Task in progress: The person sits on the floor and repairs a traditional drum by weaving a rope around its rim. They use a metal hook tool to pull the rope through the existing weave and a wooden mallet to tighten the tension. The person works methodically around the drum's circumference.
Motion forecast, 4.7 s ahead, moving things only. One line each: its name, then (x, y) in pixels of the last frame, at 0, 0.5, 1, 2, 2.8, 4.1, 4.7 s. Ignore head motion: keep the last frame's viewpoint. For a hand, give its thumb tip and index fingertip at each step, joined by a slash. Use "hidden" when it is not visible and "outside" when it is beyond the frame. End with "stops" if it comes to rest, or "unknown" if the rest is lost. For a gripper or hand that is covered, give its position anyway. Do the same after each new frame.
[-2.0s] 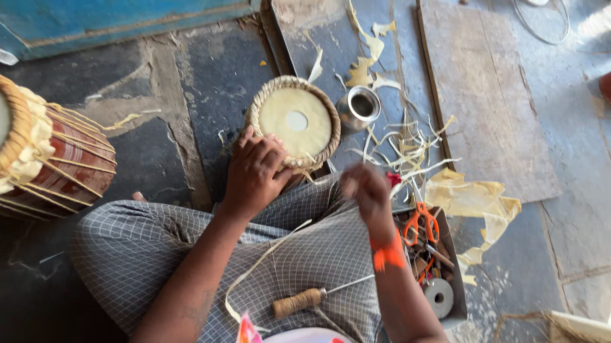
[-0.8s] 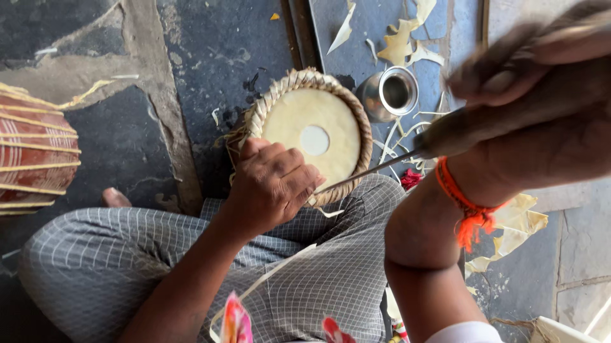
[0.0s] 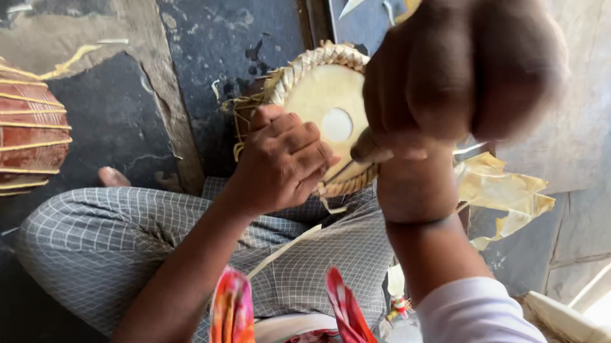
wooden-handled metal awl: (387, 139) (372, 151) (372, 151) (372, 151) (372, 151) (342, 303) (339, 312)
small drum with braided rim: (329, 124) (354, 159) (354, 159) (354, 159) (354, 159) (354, 159) (358, 145)
short rawhide lacing strip: (330, 209) (330, 209) (330, 209) (321, 202) (323, 194) hidden (346, 197)
left hand: (329, 160)/(323, 155) outside outside (331, 214)/(318, 212) (319, 194)/(313, 194) (367, 95)/(361, 68) (326, 195)/(329, 174)

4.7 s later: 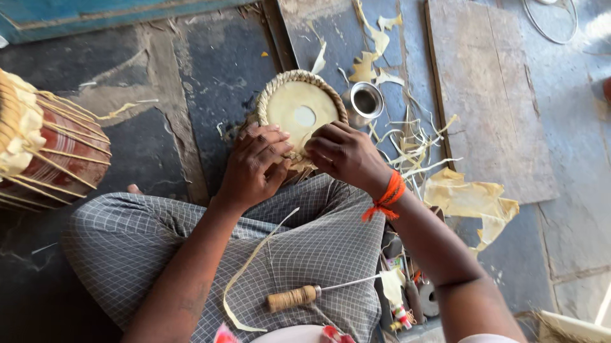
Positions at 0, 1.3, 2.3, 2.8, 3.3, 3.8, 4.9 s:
wooden-handled metal awl: (317, 292) (317, 292) (317, 292) (317, 292) (345, 216) (378, 128) (389, 214)
small drum with braided rim: (302, 118) (296, 114) (279, 131) (267, 134) (249, 130) (242, 112) (244, 131)
short rawhide lacing strip: (300, 155) (297, 156) (280, 163) (271, 166) stops
left hand: (288, 159)/(289, 147) (307, 161)/(290, 146) (274, 178)/(264, 165) (275, 181)/(259, 164) (277, 169)/(264, 164) (269, 155)/(265, 152) (278, 167)/(258, 142)
right hand: (312, 155)/(311, 147) (309, 153)/(309, 145) (290, 163)/(292, 153) (320, 272)/(300, 267) (417, 170)/(400, 152) (458, 80)/(420, 79) (416, 234)/(369, 199)

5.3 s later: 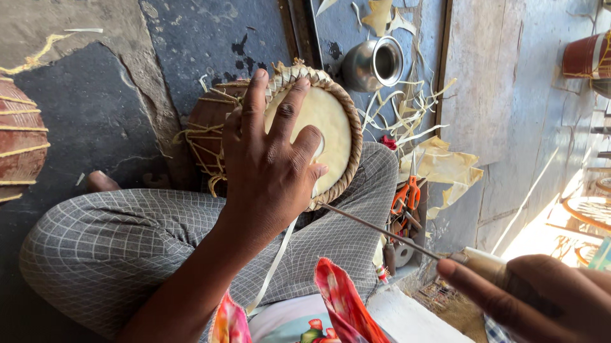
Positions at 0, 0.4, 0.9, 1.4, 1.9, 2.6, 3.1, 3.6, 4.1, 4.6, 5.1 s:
wooden-handled metal awl: (458, 263) (452, 257) (447, 230) (400, 271) (412, 258) (380, 271) (379, 264) (361, 256) (370, 257) (344, 254) (346, 257)
small drum with braided rim: (302, 139) (299, 140) (305, 139) (319, 135) (325, 133) (325, 143) (325, 141) (320, 137) (317, 139) (320, 144) (333, 154)
short rawhide lacing strip: (325, 185) (325, 185) (325, 185) (325, 185) (325, 185) (325, 185) (325, 185) (325, 185) (325, 185) (325, 185) (328, 199)
left hand: (324, 171)/(309, 144) (319, 166)/(302, 145) (323, 163)/(302, 146) (321, 159)/(304, 148) (326, 154)/(304, 151) (325, 155)/(305, 153) (324, 154)/(301, 158) (322, 149)/(298, 150) (319, 150)/(295, 151) (308, 145)/(293, 145) (326, 187)/(319, 185)
right hand: (500, 305)/(459, 267) (480, 296)/(449, 252) (488, 251)/(449, 218) (424, 304)/(403, 269) (444, 288)/(417, 251) (397, 292)/(382, 257) (389, 289)/(377, 251) (366, 279)/(354, 243) (365, 280)/(363, 240) (351, 269)/(332, 236) (352, 270)/(333, 235)

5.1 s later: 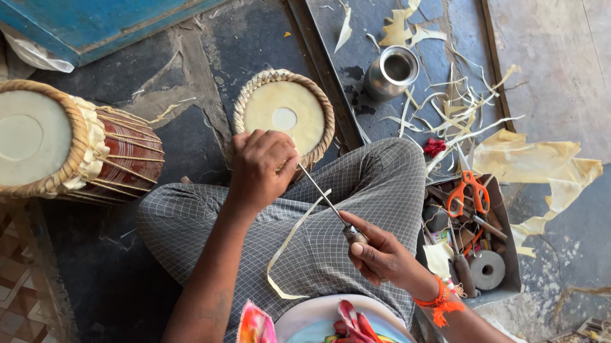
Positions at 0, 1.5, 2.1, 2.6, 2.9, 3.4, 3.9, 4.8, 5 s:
short rawhide lacing strip: (294, 160) (297, 156) (291, 151) (292, 147) (293, 146) (292, 149) stops
left hand: (300, 155)/(291, 153) (289, 146)/(284, 149) (292, 149)/(286, 140) (286, 156)/(283, 147) (288, 151)/(282, 147) (288, 153)/(280, 150) (286, 153)/(278, 151) stops
right hand: (357, 244)/(343, 215) (358, 247)/(345, 212) (353, 245)/(339, 213) (354, 244)/(339, 213) (353, 245)/(339, 213) (338, 207)/(329, 185) (293, 147)/(294, 145) (297, 149)/(296, 144) (300, 148)/(297, 144)

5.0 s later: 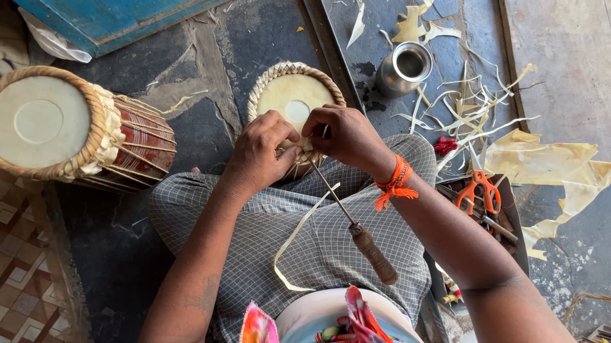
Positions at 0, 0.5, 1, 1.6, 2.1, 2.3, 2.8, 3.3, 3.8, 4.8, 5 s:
wooden-handled metal awl: (355, 229) (355, 229) (355, 229) (366, 227) (357, 253) (361, 262) (361, 262) (361, 262) (364, 262) (336, 109) (317, 115)
small drum with braided rim: (297, 113) (297, 113) (297, 113) (298, 109) (292, 108) (294, 109) (295, 107) (294, 110) (292, 108) (283, 101) (282, 102)
short rawhide lacing strip: (303, 144) (302, 146) (304, 145) (301, 140) (301, 140) (301, 140) (312, 155) (302, 157) (290, 134) stops
left hand: (295, 148)/(291, 141) (300, 161)/(295, 144) (302, 162)/(298, 146) (302, 165)/(303, 152) (300, 161)/(302, 149) (302, 163)/(303, 148) (305, 162)/(300, 139) (306, 163)/(297, 148) (304, 166)/(292, 148) (306, 159)/(292, 141) (305, 159)/(291, 141)
right hand: (312, 139)/(309, 135) (308, 138)/(308, 133) (311, 141)/(308, 132) (364, 240)/(354, 232) (354, 250)/(356, 239) (319, 183)/(319, 166) (325, 166)/(329, 159) (313, 160)/(317, 169) (398, 289)/(388, 256) (504, 101)/(472, 34) (447, 124)/(464, 61)

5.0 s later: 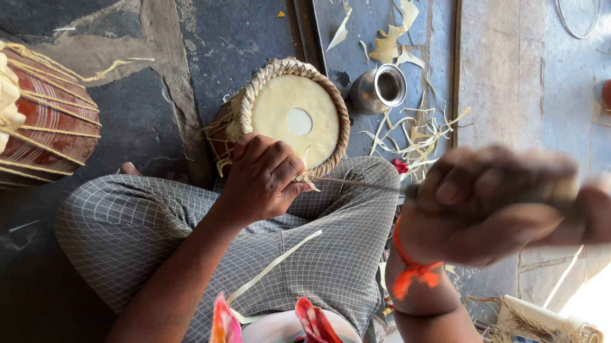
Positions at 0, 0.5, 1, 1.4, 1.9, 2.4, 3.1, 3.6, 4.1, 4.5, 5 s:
wooden-handled metal awl: (412, 191) (394, 256) (386, 254) (361, 256) (348, 249) (331, 251) (337, 249) (326, 240) (322, 236) (320, 236) (340, 251)
small drum with braided rim: (295, 121) (290, 116) (285, 113) (285, 113) (290, 116) (285, 110) (283, 114) (289, 113) stops
short rawhide lacing strip: (310, 182) (310, 182) (310, 182) (310, 182) (310, 182) (310, 182) (310, 182) (312, 156) (315, 165) (317, 166) (331, 181)
left hand: (313, 189)/(301, 168) (312, 183)/(300, 165) (312, 181)/(299, 166) (312, 180)/(301, 166) (313, 182)/(305, 170) (309, 175)/(304, 166) (304, 175)/(301, 165) (309, 138)/(310, 132) (301, 154)/(296, 149) (301, 148)/(295, 150) (305, 155)/(298, 154)
right hand: (568, 243)/(588, 183) (410, 297)/(399, 250) (403, 275)/(393, 239) (378, 272)/(361, 246) (346, 270)/(342, 243) (337, 261)/(317, 242) (334, 253)/(310, 243) (311, 252)/(299, 234) (308, 247)/(299, 229) (305, 247)/(298, 228) (338, 173)/(337, 159)

